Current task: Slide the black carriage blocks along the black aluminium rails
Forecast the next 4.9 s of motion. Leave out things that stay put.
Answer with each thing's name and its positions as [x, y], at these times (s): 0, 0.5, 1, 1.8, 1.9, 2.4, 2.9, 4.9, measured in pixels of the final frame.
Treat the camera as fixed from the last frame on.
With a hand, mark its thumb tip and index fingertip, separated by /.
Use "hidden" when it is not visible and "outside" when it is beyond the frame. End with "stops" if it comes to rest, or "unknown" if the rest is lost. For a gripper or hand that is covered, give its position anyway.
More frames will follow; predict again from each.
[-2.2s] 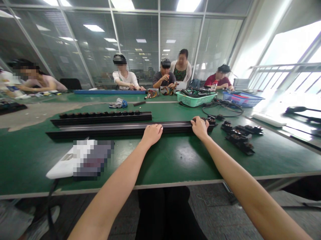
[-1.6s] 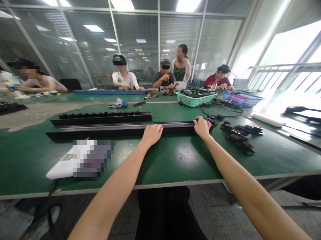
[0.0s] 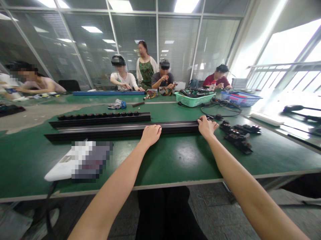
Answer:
black carriage block assembly: [210, 123] [212, 123] [215, 123] [218, 123] [218, 123] [220, 124] [220, 123] [225, 117]
right hand: [200, 120]/[201, 121] [202, 120]/[203, 121] [204, 120]/[205, 120] [207, 120]/[208, 120] [208, 120]/[208, 120] [210, 120]/[210, 120] [210, 120]/[211, 120] [216, 116]/[216, 114]

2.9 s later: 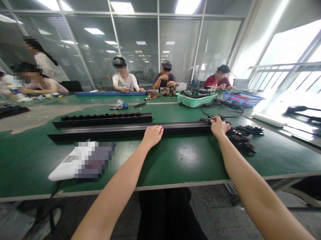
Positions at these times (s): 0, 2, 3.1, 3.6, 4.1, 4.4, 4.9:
long black aluminium rail: [132, 131] [133, 129] [133, 130] [135, 119] [175, 117] [189, 119] [198, 123]
black carriage block assembly: [223, 124] [227, 118] hidden hidden hidden hidden hidden
left hand: [162, 129]/[162, 130] [162, 128]/[163, 130] [160, 124]/[158, 127] [158, 123]/[158, 124] [156, 123]/[156, 127] [161, 126]/[158, 128] [159, 125]/[156, 126]
right hand: [213, 120]/[213, 120] [218, 117]/[218, 115] unknown

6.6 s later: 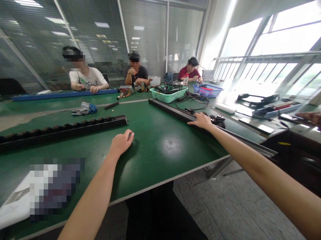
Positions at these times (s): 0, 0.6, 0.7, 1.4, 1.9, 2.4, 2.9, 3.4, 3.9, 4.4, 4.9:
long black aluminium rail: [195, 121] [193, 117] [194, 117] [194, 115] [194, 115] [188, 117] stops
short black rail with carriage blocks: [66, 132] [66, 132] [66, 132] [66, 132] [66, 132] [66, 132] [63, 137] [97, 136] [141, 135] [138, 134] [127, 136]
left hand: [133, 134]/[132, 135] [134, 136]/[132, 140] [135, 136]/[133, 140] [137, 136]/[134, 142] [137, 136]/[134, 142] [140, 139]/[137, 143] [139, 143]/[138, 146] [140, 143]/[138, 145] [136, 135]/[130, 126] [124, 131]/[121, 131] [115, 131]/[109, 131]
right hand: [188, 123]/[194, 117] [190, 121]/[195, 116] [190, 120]/[195, 115] [191, 119]/[195, 115] [191, 118]/[195, 114] [143, 125]/[143, 117] [106, 133]/[115, 124] [139, 135]/[144, 128] [179, 131]/[178, 123] [176, 127]/[182, 117] [168, 120]/[173, 115]

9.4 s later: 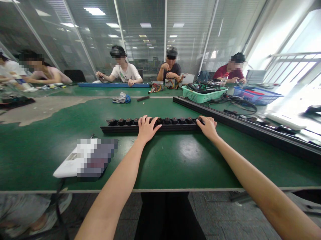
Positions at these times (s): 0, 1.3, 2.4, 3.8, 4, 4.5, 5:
small black carriage block: [201, 121] [201, 120] [209, 120] [212, 120] stops
right hand: [198, 120]/[197, 118] [197, 120]/[198, 119] [203, 119]/[205, 119] [207, 119]/[208, 119] stops

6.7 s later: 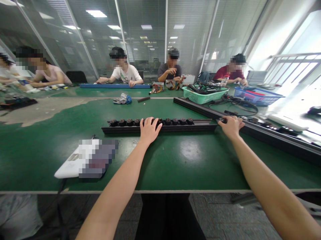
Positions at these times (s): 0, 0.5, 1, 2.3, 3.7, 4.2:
small black carriage block: [224, 121] [228, 123] [228, 128] stops
right hand: [219, 119]/[221, 120] [223, 124]/[226, 124] [207, 119]/[207, 116] [192, 123]/[187, 119] stops

